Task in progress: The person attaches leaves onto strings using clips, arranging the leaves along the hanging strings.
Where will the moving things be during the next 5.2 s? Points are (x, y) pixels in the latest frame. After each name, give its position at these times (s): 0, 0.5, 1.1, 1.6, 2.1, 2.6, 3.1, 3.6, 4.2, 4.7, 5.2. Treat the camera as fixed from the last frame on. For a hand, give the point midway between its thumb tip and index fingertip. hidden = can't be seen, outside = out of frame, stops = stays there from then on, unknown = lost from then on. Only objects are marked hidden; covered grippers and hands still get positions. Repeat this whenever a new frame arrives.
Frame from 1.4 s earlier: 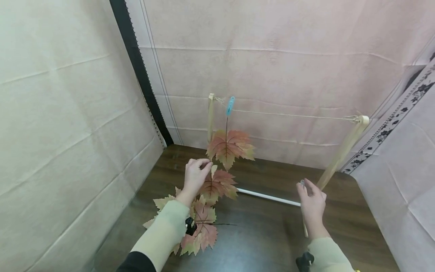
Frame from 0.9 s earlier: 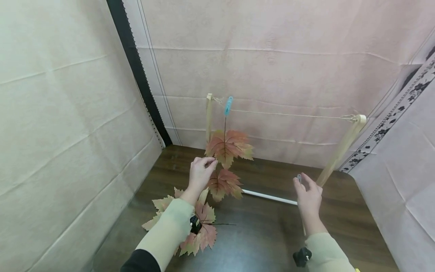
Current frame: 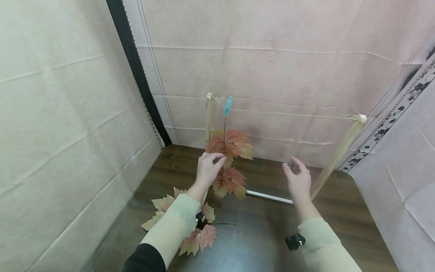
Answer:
red-orange maple leaf: (230, 183) (233, 179) (239, 178) (244, 173) (246, 166) (248, 162) (252, 160) (253, 155) (250, 153) stops
gray-blue clothespin: (289, 162) (284, 156) (280, 151) (278, 143) (276, 136) (272, 125) (267, 112) (259, 102) (250, 104) (246, 107) (246, 110)
left hand: (224, 157) (228, 154) (235, 150) (238, 144) (240, 138) (244, 134) (248, 127) (246, 121) stops
right hand: (286, 160) (281, 154) (280, 145) (279, 137) (276, 129) (272, 119) (267, 105) (260, 92) (249, 94) (246, 97) (246, 100)

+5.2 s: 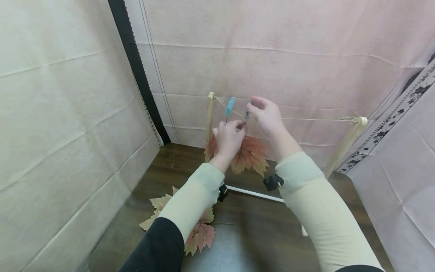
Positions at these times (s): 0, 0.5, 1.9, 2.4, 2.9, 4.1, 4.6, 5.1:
red-orange maple leaf: (250, 155) (247, 153) (241, 153) stops
left hand: (245, 123) (243, 121) (235, 136) (229, 143) (225, 154) (216, 177) (212, 185) (208, 192)
right hand: (248, 100) (254, 96) (266, 128) (272, 141) (274, 155) (283, 186) (287, 195) (291, 201)

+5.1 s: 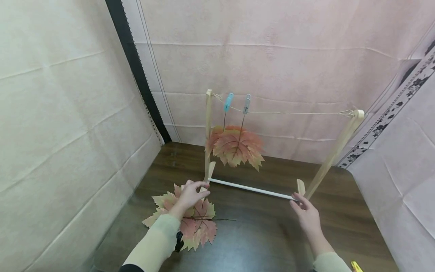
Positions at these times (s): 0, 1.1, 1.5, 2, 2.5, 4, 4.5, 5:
red-orange maple leaf: (159, 216) (159, 216) (159, 216) (159, 216) (172, 214) (178, 209) (178, 209) (174, 210)
left hand: (208, 189) (200, 203) (199, 211) (201, 219) (203, 218) (202, 210) (202, 208) (200, 206)
right hand: (291, 197) (310, 214) (324, 227) (335, 242) (330, 242) unknown

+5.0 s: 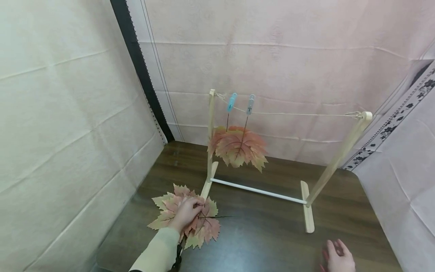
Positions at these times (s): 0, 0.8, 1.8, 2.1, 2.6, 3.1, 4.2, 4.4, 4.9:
red-orange maple leaf: (173, 214) (176, 214) (187, 213) (193, 212) (199, 207) (206, 201) (231, 185) (235, 185) (245, 179)
yellow clothespin: outside outside outside (325, 251) (323, 248) (321, 243) (306, 185) (305, 180) (298, 166)
left hand: (202, 206) (202, 203) (204, 198) (205, 192) (207, 179) (208, 174) (232, 163) (235, 161) (246, 153)
right hand: (332, 240) (321, 231) (328, 252) (328, 254) (325, 251) (323, 246) (309, 188) (307, 182) (302, 163)

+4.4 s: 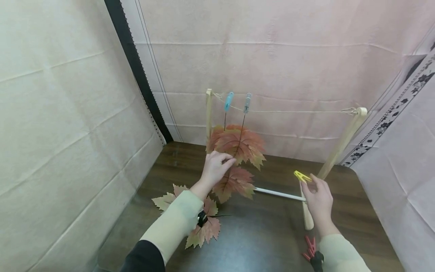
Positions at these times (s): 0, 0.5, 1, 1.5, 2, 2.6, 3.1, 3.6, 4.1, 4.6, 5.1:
red-orange maple leaf: (234, 183) (243, 176) (254, 168) (264, 164) (270, 158) (270, 157) (270, 157) (270, 156) (271, 155) (269, 151) (267, 155)
yellow clothespin: (302, 177) (295, 163) (296, 148) (296, 132) (290, 114) (283, 101) (276, 104) (273, 107) (271, 108) (271, 113) (271, 112)
left hand: (234, 160) (244, 152) (254, 143) (262, 133) (266, 125) (269, 123) (269, 122) (269, 120) (268, 120) (267, 122) (263, 126)
right hand: (305, 179) (300, 161) (299, 142) (299, 124) (292, 105) (284, 88) (274, 90) (270, 93) (268, 95) (269, 97) (273, 102)

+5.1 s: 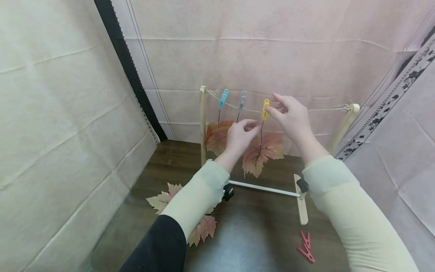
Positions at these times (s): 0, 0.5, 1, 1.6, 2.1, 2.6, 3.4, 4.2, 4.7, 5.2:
left hand: (257, 124) (254, 128) (250, 135) (245, 146) (240, 156) (235, 164) (225, 184) (216, 198) (216, 209) (217, 212)
right hand: (268, 100) (273, 112) (275, 130) (277, 148) (277, 157) (277, 169) (284, 191) (290, 206) (294, 221) (299, 233)

